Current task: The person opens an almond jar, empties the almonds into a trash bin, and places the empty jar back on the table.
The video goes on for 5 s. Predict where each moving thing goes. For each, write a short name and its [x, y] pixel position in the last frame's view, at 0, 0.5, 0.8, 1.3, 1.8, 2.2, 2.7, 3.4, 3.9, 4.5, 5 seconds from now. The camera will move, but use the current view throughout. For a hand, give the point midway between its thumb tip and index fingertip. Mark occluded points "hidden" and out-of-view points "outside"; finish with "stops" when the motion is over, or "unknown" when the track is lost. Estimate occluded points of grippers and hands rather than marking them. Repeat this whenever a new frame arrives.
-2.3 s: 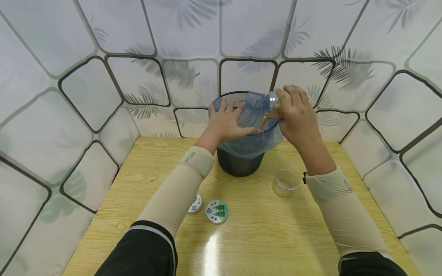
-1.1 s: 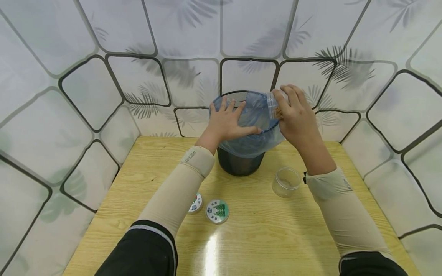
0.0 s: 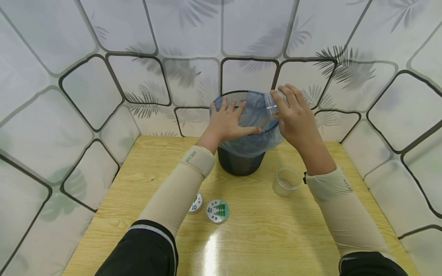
clear plastic almond jar: [278, 104] [276, 105] [276, 105] [278, 103] [279, 104] [284, 105] [292, 109] [296, 118] [299, 127] [296, 144] [287, 160]
right hand: [277, 99] [278, 101] [279, 103] [281, 100] [283, 99] [284, 102] [294, 104] [298, 111] [298, 122] [293, 140] [284, 154]

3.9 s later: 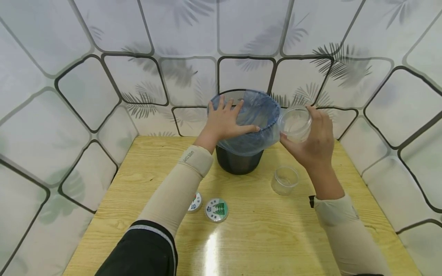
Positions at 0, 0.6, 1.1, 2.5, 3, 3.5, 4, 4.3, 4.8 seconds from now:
clear plastic almond jar: [296, 125] [293, 142] [284, 158] [261, 181] [258, 188] stops
right hand: [295, 120] [291, 138] [281, 152] [257, 178] [255, 185] stops

